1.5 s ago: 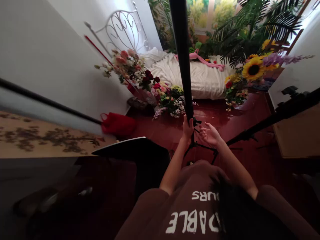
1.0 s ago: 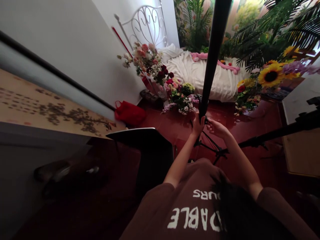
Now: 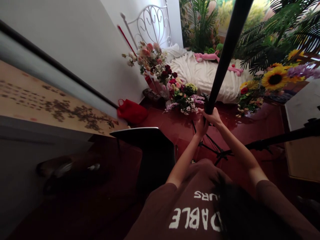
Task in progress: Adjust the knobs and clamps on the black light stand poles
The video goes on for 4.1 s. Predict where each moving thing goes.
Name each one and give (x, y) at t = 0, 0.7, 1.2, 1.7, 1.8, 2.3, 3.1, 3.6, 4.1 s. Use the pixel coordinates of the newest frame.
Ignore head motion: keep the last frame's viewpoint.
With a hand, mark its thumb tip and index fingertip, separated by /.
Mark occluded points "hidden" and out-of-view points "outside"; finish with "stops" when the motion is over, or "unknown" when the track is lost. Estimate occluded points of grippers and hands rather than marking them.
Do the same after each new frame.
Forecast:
black light stand: (212, 100) (213, 96) (212, 99) (211, 99) (212, 99) (211, 100) (210, 102) (202, 100) (282, 132)
left hand: (207, 118)/(204, 111) (208, 118)/(207, 114) (208, 118)/(207, 115) (208, 118)/(207, 115) (208, 118)/(207, 115) (208, 118)/(207, 115) (208, 130)/(203, 126) (249, 139)/(250, 135) (265, 144)/(265, 141)
right hand: (197, 109)/(202, 114) (203, 105)/(206, 102) (214, 127)/(216, 120) (213, 121)/(214, 128) (215, 118)/(215, 128) (214, 126)/(220, 124) (232, 132)/(230, 132) (260, 150)/(257, 149) (273, 152)/(267, 153)

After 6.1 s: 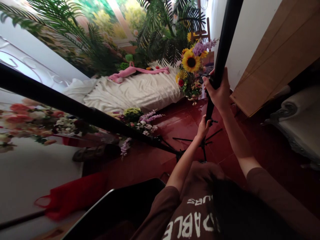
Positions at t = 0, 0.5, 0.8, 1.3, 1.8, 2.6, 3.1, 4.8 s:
black light stand: (211, 102) (212, 101) (212, 101) (212, 103) (212, 104) (137, 134) (137, 127) (141, 117)
left hand: (210, 119)/(209, 115) (210, 119)/(208, 116) (209, 119)/(208, 116) (210, 120)/(208, 117) (210, 120)/(209, 116) (178, 147)/(179, 148) (144, 147)/(144, 140) (149, 139)/(147, 133)
right hand: (205, 78)/(207, 73) (202, 104)/(206, 100) (205, 115)/(209, 107) (214, 123)/(215, 119) (214, 117)/(216, 127) (202, 128)/(200, 129) (168, 136)/(166, 145) (113, 140)/(122, 131)

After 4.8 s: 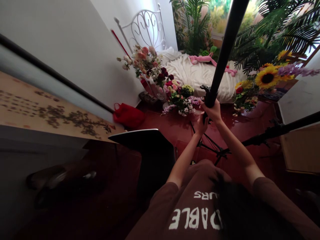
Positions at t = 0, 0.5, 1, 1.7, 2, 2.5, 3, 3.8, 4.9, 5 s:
black light stand: (211, 99) (211, 99) (211, 100) (210, 100) (210, 100) (210, 100) (210, 100) (212, 106) stops
black light stand: (282, 130) (282, 130) (282, 130) (282, 130) (282, 130) (282, 130) (282, 130) (282, 128) (288, 124) (288, 124)
left hand: (207, 117)/(206, 112) (207, 118)/(205, 112) (206, 118)/(204, 112) (207, 118)/(205, 114) (206, 118)/(205, 114) (206, 118)/(205, 114) (206, 122)/(203, 116) (255, 137)/(257, 133) (263, 141)/(261, 137) (263, 141)/(260, 136)
right hand: (199, 101)/(202, 100) (201, 107)/(202, 104) (200, 110)/(203, 106) (215, 121)/(214, 119) (214, 121)/(214, 119) (212, 121)/(213, 123) (220, 124)/(217, 128) (262, 147)/(260, 148) (269, 144)/(264, 144) (267, 145)/(266, 144)

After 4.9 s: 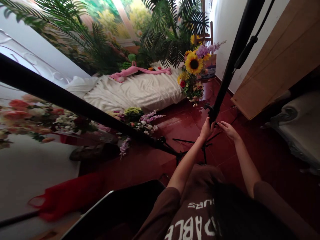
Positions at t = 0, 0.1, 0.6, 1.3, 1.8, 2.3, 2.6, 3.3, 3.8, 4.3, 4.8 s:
black light stand: (138, 136) (138, 136) (138, 136) (138, 136) (138, 136) (138, 136) (138, 136) (138, 136) (138, 136) (131, 133) (131, 131)
black light stand: (219, 100) (219, 100) (219, 100) (220, 99) (219, 100) (218, 102) (217, 103) (216, 104) (217, 108) stops
left hand: (215, 122)/(212, 119) (215, 122)/(212, 119) (214, 122)/(212, 120) (214, 122)/(212, 117) (214, 123)/(212, 119) (213, 122)/(212, 119) (214, 122)/(212, 119) (214, 122)/(212, 119) (180, 151)/(181, 153) (151, 146)/(151, 142) (152, 140)/(152, 136)
right hand: (218, 124)/(217, 125) (217, 125)/(218, 124) (221, 123)/(220, 126) (207, 104)/(208, 109) (212, 109)/(214, 104) (219, 127)/(219, 122) (220, 124)/(219, 120) (218, 124)/(220, 122) (218, 131)/(218, 131) (189, 137)/(187, 136) (162, 137)/(161, 144)

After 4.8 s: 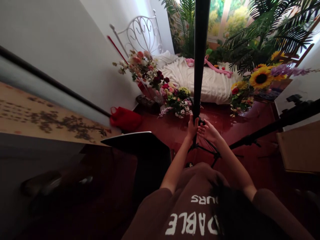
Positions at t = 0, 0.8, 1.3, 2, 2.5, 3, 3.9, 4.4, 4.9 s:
right hand: (204, 121)/(201, 125) (205, 122)/(208, 122) (192, 117)/(194, 114) (183, 93)/(191, 102) (194, 117)/(196, 112) (205, 121)/(205, 119) (202, 125)/(203, 122) (204, 119)/(203, 127) (225, 134)/(223, 137)

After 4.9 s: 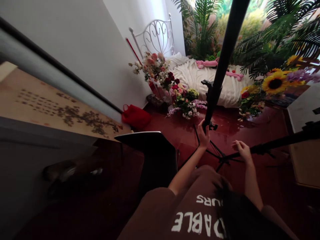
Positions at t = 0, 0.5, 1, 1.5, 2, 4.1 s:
black light stand: (285, 141) (285, 141) (294, 135) (291, 136) (292, 136) (300, 137)
left hand: (207, 126)/(204, 121) (236, 142)/(236, 141) (268, 147)/(268, 146) stops
right hand: (236, 141)/(233, 144) (255, 154)/(254, 155) (275, 165)/(266, 164) (277, 153)/(268, 158) (272, 156)/(270, 156) (268, 140)/(273, 137)

